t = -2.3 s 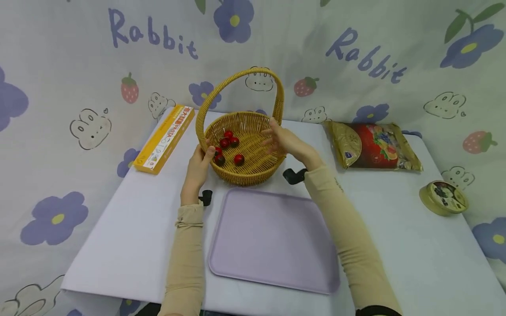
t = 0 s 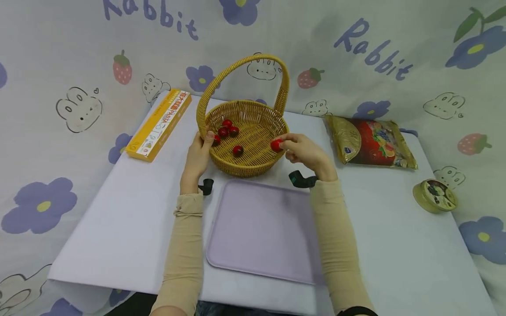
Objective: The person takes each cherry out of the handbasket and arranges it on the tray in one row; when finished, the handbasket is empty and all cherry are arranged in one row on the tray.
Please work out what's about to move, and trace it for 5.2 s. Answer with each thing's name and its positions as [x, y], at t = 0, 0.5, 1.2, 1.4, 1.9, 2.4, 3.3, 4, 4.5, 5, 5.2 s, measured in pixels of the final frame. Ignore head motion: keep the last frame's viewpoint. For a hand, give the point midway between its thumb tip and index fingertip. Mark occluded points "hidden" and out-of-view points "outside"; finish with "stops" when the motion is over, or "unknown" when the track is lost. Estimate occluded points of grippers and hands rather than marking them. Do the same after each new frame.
red cherry: [276, 146] [281, 187] [257, 193] stops
red cherry: [215, 140] [215, 140] [215, 140] [215, 140] [215, 140] [215, 140] hidden [248, 132] [276, 173] [275, 194] [274, 194]
right hand: [272, 144] [275, 186] [255, 191] [258, 189] [262, 155] [224, 132] [207, 137] [242, 131] [269, 174] [268, 195] [268, 195]

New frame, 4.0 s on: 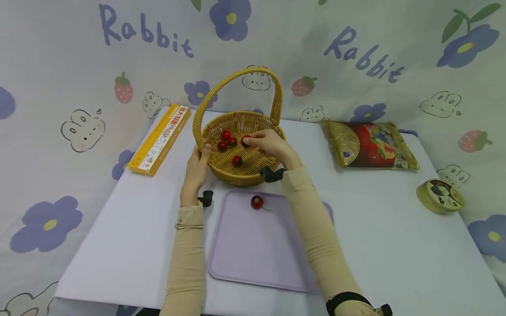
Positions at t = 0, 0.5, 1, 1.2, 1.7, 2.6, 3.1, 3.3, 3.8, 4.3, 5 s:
red cherry: [246, 141] [275, 180] [275, 201] [274, 201] [268, 200] stops
red cherry: [222, 146] [222, 146] [222, 146] [222, 146] [222, 146] [222, 146] [222, 146] [222, 146] [211, 145] [219, 142] [233, 138]
right hand: [239, 141] [268, 181] [269, 202] [268, 203] [267, 202] [261, 145] [232, 134] [226, 139] [207, 143] [199, 143] [228, 134]

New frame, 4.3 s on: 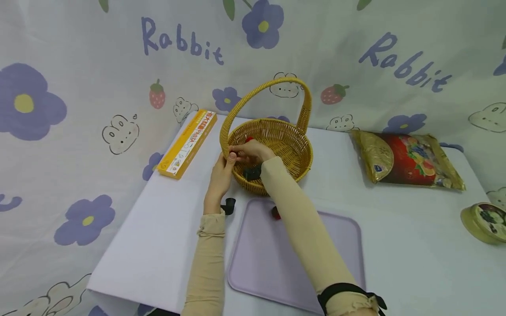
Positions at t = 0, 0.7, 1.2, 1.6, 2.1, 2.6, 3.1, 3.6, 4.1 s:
red cherry: [245, 150] [258, 146] [283, 153] [312, 175] [311, 209] [307, 212] [304, 215] stops
right hand: [224, 149] [253, 142] [278, 151] [307, 174] [305, 211] [307, 213] [304, 215] [309, 168] [273, 149]

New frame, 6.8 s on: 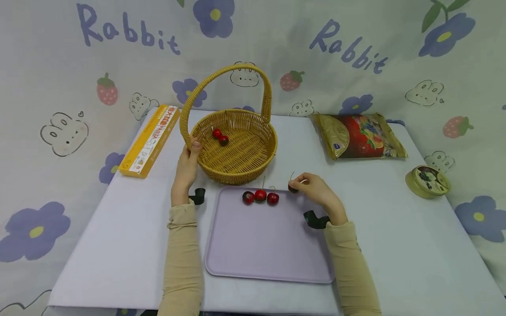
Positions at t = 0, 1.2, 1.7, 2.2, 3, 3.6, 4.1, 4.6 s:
red cherry: [293, 186] [284, 197] stops
right hand: [288, 185] [289, 192] [286, 187] [264, 138] [208, 124] [205, 133] [196, 146] [205, 132]

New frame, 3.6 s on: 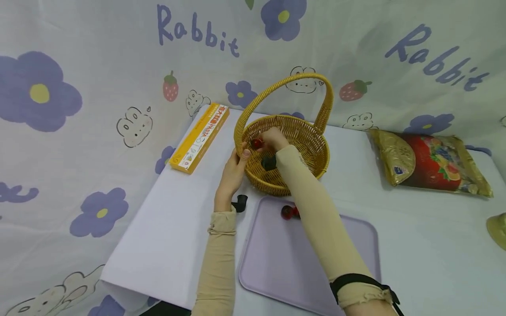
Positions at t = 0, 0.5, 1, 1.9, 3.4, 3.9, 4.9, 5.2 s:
red cherry: [256, 144] [259, 143] [263, 143] [344, 179] [343, 224] stops
red cherry: [283, 156] [283, 156] [283, 156] [283, 156] [283, 156] [283, 156] [283, 156] [288, 136]
right hand: [253, 138] [242, 150] [254, 138] [337, 175] [338, 210] [346, 168] [284, 139] [284, 131]

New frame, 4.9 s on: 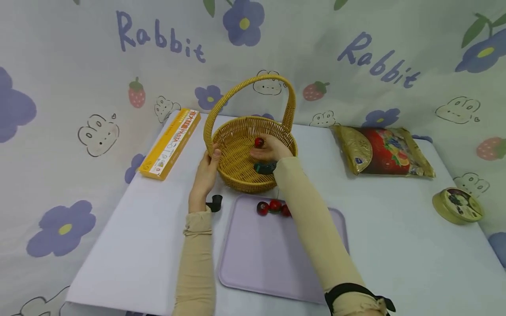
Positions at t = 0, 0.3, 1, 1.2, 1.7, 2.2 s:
red cherry: [259, 142] [256, 134] [258, 127] [258, 128] [264, 126] [301, 145]
right hand: [255, 139] [255, 132] [258, 125] [258, 123] [260, 118] [296, 130]

